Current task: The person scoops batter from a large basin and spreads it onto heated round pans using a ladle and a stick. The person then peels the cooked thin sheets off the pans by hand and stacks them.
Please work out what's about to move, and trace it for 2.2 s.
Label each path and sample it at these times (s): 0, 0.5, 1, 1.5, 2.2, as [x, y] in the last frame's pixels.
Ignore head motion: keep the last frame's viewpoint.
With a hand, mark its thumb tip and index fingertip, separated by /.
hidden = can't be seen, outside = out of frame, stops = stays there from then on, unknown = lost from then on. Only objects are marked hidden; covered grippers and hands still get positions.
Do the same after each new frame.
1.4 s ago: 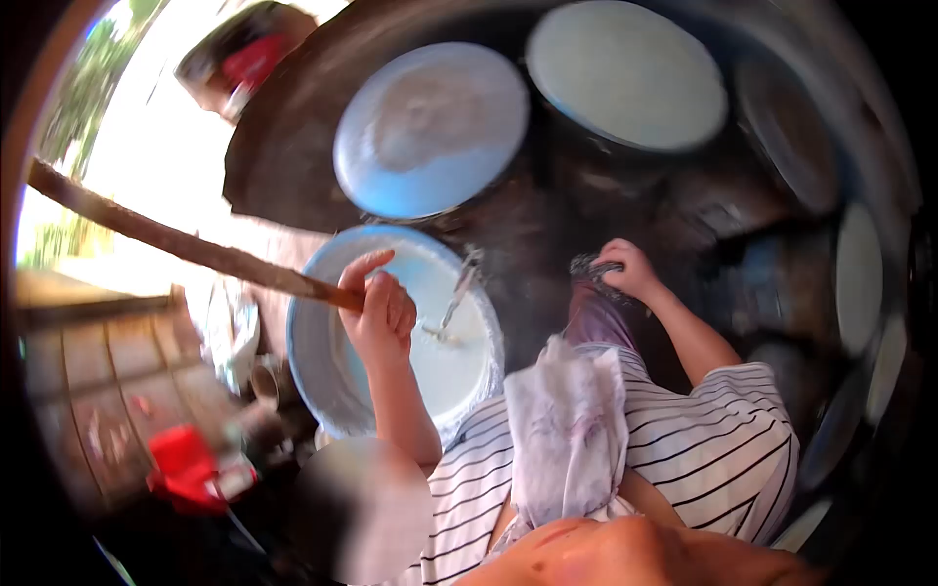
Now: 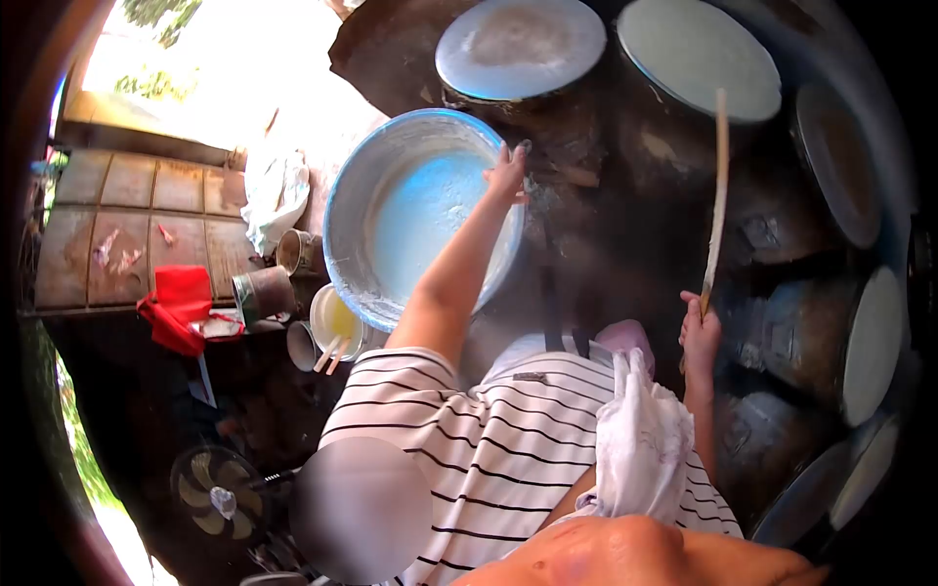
long wooden stick: [718, 212] [644, 202] [563, 196] [487, 195] [353, 122]
metal ladle: hidden [461, 250] [445, 200] [458, 184] [255, 152]
left hand: [534, 159]/[522, 162] [475, 261]/[460, 256] [454, 207]/[445, 194] [461, 189]/[461, 198] [259, 174]/[260, 198]
right hand: [691, 304]/[684, 298] [511, 180]/[515, 182] [515, 192]/[519, 192] [520, 227]/[512, 223] [414, 169]/[399, 168]

